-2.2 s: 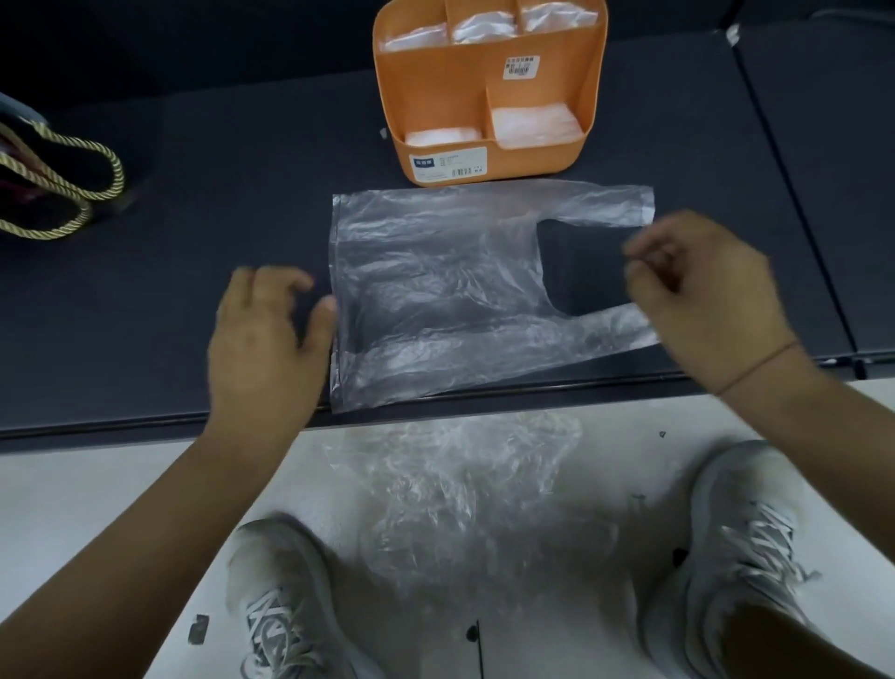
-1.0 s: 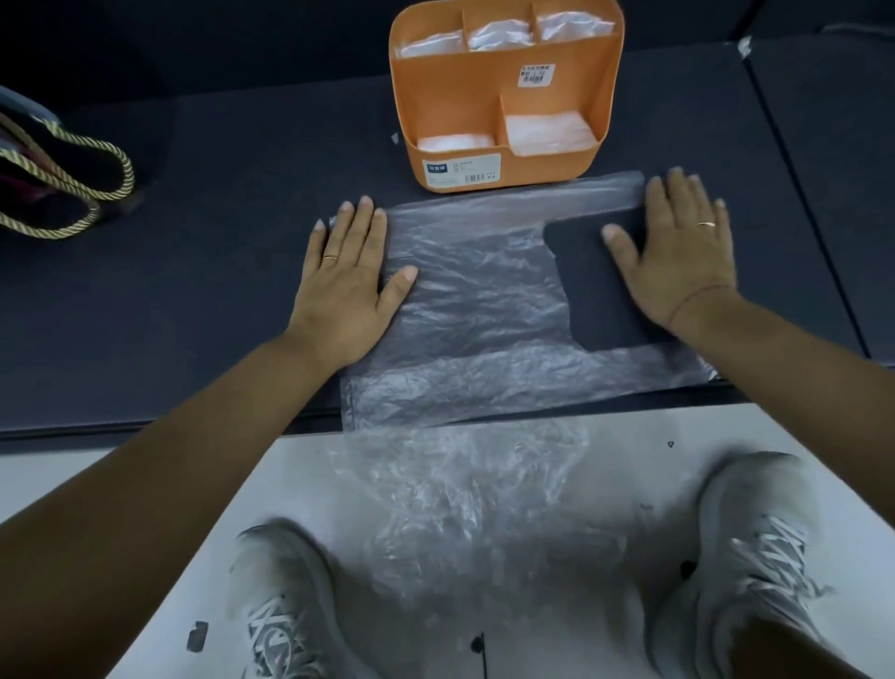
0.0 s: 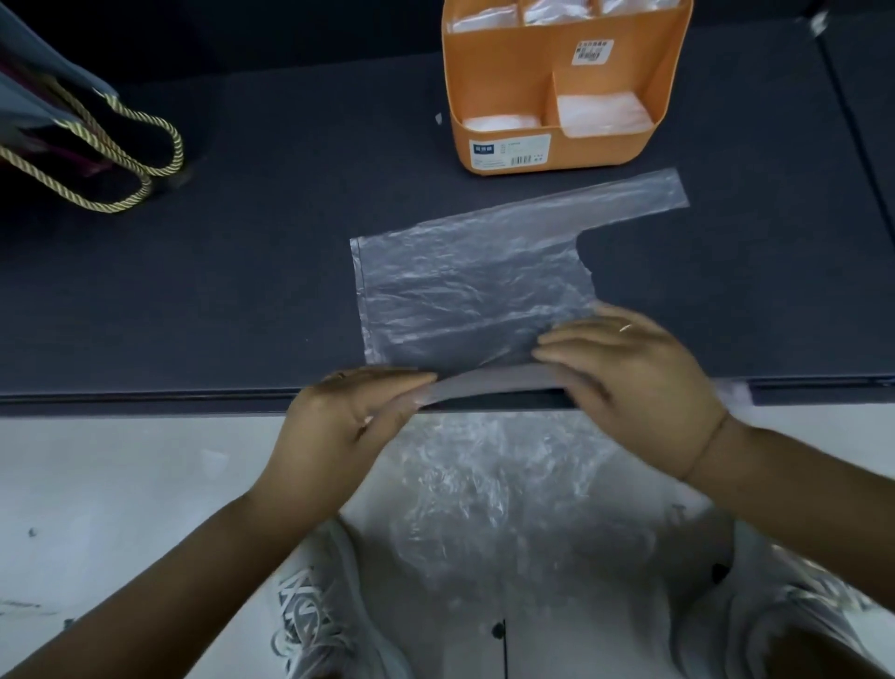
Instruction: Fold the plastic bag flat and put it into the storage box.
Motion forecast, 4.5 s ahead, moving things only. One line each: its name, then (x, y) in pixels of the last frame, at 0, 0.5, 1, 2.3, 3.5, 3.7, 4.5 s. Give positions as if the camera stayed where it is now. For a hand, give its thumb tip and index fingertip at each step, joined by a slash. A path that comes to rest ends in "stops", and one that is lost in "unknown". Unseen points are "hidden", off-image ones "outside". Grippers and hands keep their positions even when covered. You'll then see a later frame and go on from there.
clear plastic bag: (482, 301) (491, 267) (489, 260) (501, 262) (525, 262) (525, 261) (571, 248)
left hand: (426, 387)/(444, 358) (360, 261)/(367, 264) (359, 226)/(335, 219) (491, 329)/(471, 267) (393, 275)/(397, 272) (383, 262)/(383, 266) (468, 288)/(435, 221)
right hand: (559, 365)/(537, 355) (684, 218)/(668, 226) (652, 211)/(682, 197) (561, 297)/(567, 300) (576, 229)/(591, 251) (579, 229)/(591, 247) (497, 314)/(496, 233)

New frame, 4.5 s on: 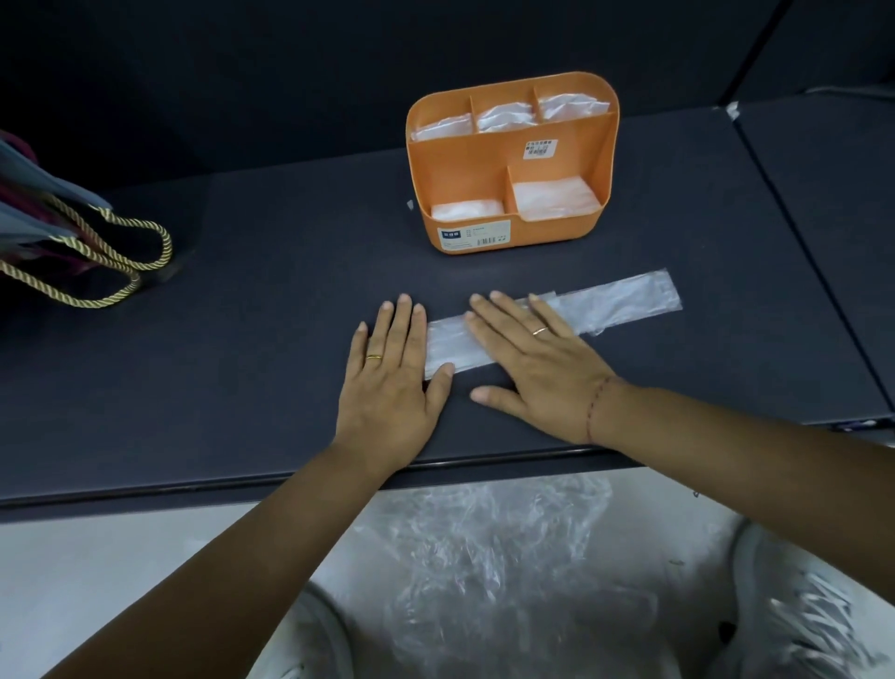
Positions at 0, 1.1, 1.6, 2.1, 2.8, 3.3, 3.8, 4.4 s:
clear plastic bag: (538, 319) (516, 330) (525, 342) (521, 368) (491, 361) (482, 353) (480, 353) (474, 351)
left hand: (446, 362)/(412, 299) (468, 392)/(423, 325) (494, 387)/(478, 297) (585, 413)/(627, 369) (440, 293)/(460, 304) (519, 434)/(504, 419) (528, 423)/(506, 403) (495, 377)/(454, 319)
right hand: (474, 387)/(469, 307) (657, 311)/(655, 311) (648, 368)/(637, 360) (634, 361)/(598, 316) (544, 380)/(542, 370) (542, 378)/(545, 372) (543, 381)/(546, 384) (515, 355)/(517, 362)

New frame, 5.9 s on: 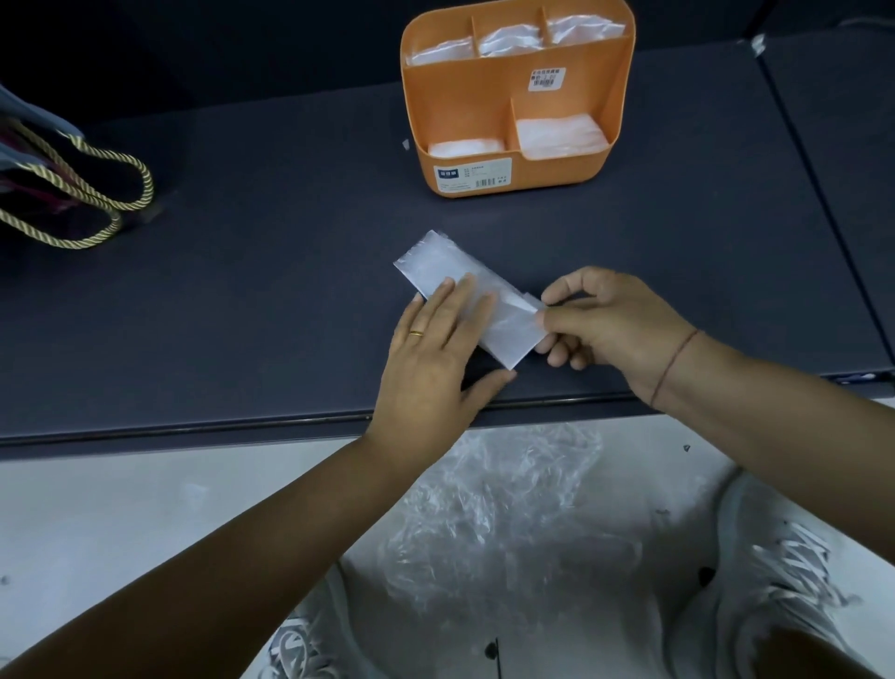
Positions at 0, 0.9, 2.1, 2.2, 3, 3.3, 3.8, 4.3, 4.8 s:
clear plastic bag: (473, 295) (475, 297) (483, 317) (490, 330) (588, 243) (576, 260) (576, 179) (519, 234) (555, 251)
orange storage box: (517, 95) (517, 95) (517, 95) (517, 95) (517, 95) (510, 101) (512, 156) (536, 168) (544, 190)
left hand: (508, 358)/(482, 289) (451, 320)/(459, 302) (491, 307)/(421, 241) (519, 307)/(452, 240) (470, 181)/(468, 160) (502, 208)/(475, 164) (535, 307)/(536, 246) (503, 241)/(431, 138) (526, 290)/(453, 199)
right hand: (536, 317)/(543, 301) (496, 306)/(503, 310) (498, 310)/(516, 293) (498, 321)/(516, 299) (595, 240)/(590, 240) (583, 257)/(574, 259) (593, 174)/(582, 174) (519, 229)/(533, 220) (552, 253)/(576, 236)

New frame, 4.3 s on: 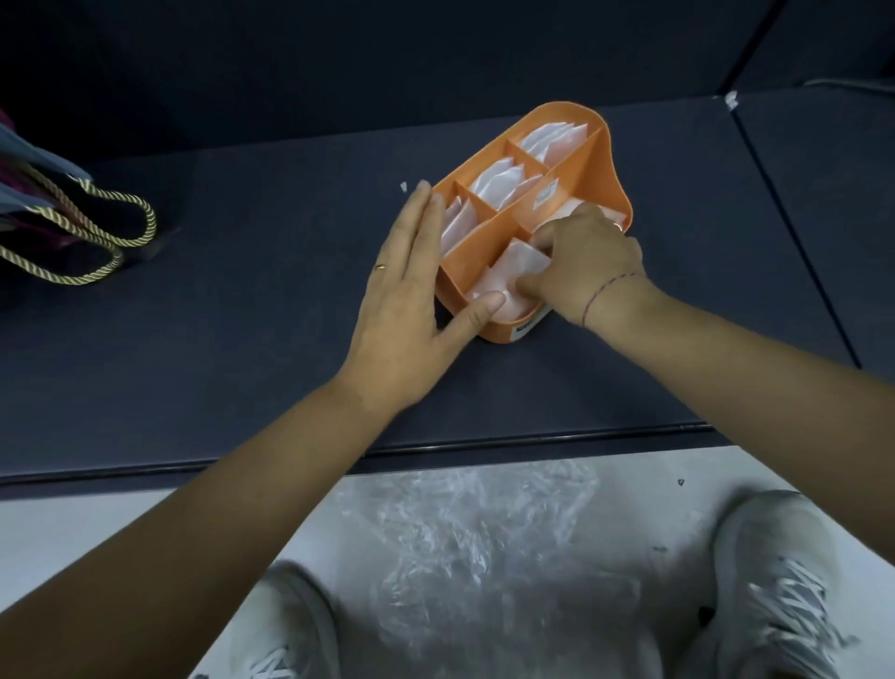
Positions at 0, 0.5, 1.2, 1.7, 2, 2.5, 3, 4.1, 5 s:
clear plastic bag: (513, 277) (549, 297) (538, 314) (541, 322) (541, 324) (460, 196) stops
orange storage box: (529, 217) (537, 240) (535, 242) (544, 246) (544, 248) (542, 220) (501, 160) (495, 138) (495, 138)
clear plastic bag: (489, 549) (489, 549) (489, 549) (489, 549) (489, 549) (489, 549) (489, 549) (493, 564) (513, 501)
left hand: (498, 285)/(429, 188) (521, 333)/(450, 245) (521, 337)/(453, 253) (525, 341)/(462, 255) (522, 340)/(459, 254) (470, 269)/(423, 186) (482, 222)/(388, 153) (455, 248)/(400, 187) (448, 334)/(446, 367)
right hand: (513, 269)/(526, 262) (545, 294)/(567, 278) (543, 300)/(549, 291) (536, 313)/(548, 302) (541, 322)/(555, 328) (605, 255)/(645, 191) (560, 205)/(578, 187) (522, 507)/(522, 521) (576, 386)/(570, 385)

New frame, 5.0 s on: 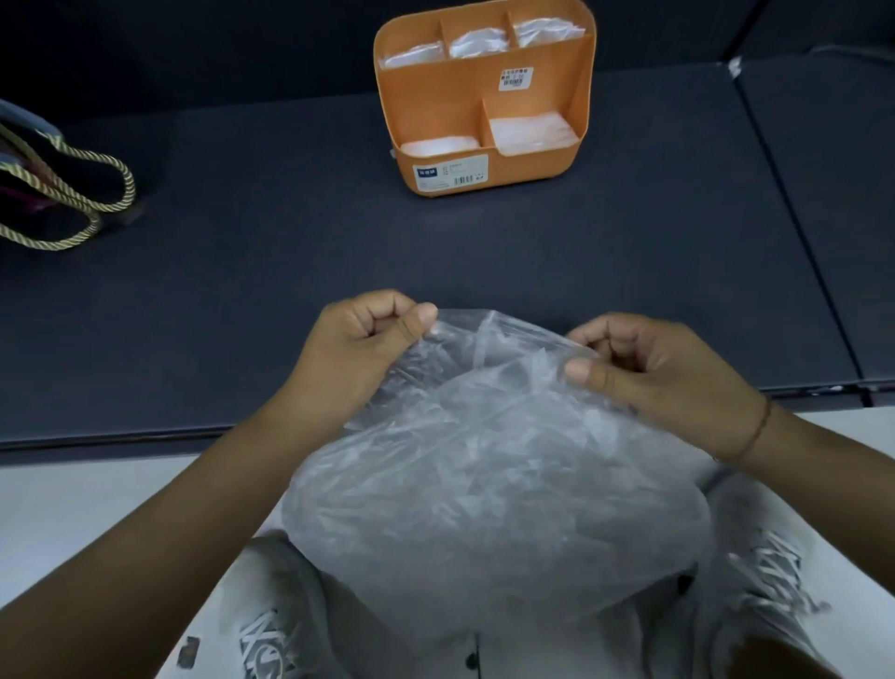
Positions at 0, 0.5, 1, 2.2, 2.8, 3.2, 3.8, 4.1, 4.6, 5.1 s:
clear plastic bag: (496, 469) (505, 387) (540, 356) (502, 346) (518, 384) (481, 343) (485, 319) (488, 308) (535, 264) (566, 257)
left hand: (434, 302)/(431, 336) (437, 288)/(429, 322) (488, 356)/(480, 278) (387, 330)/(399, 295) (513, 294)/(513, 317) (425, 272)/(437, 296) (397, 276)/(409, 292) (351, 243)/(369, 275) (401, 260)/(451, 263) (448, 327)/(465, 343)
right hand: (561, 355)/(556, 356) (592, 300)/(601, 344) (648, 245)/(643, 261) (538, 378)/(551, 371) (559, 220)/(549, 267) (499, 388)/(505, 296) (579, 252)/(585, 267) (649, 226)/(651, 239) (788, 190)/(723, 233) (553, 316)/(527, 332)

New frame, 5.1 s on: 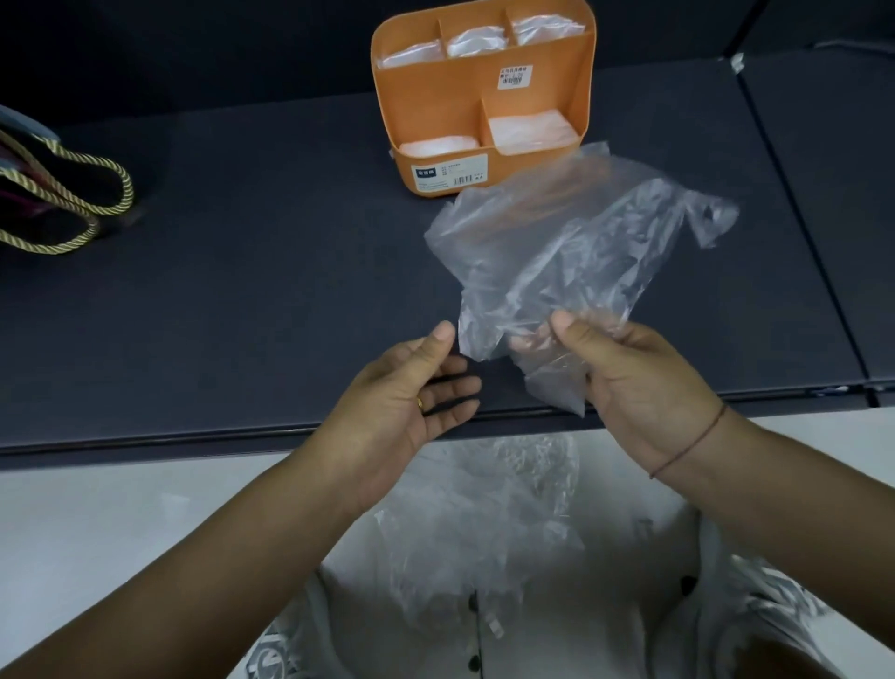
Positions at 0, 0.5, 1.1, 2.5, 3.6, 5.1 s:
clear plastic bag: (566, 259) (558, 250) (560, 318) (556, 341) (464, 372) (402, 369)
left hand: (447, 330)/(466, 346) (423, 301)/(429, 320) (463, 344)/(460, 337) (438, 396)/(426, 388) (334, 268)/(343, 275) (484, 152)/(492, 166)
right hand: (554, 318)/(528, 334) (606, 262)/(603, 299) (613, 240)/(591, 275) (514, 161)/(519, 173) (644, 183)/(624, 194) (554, 204)/(572, 179)

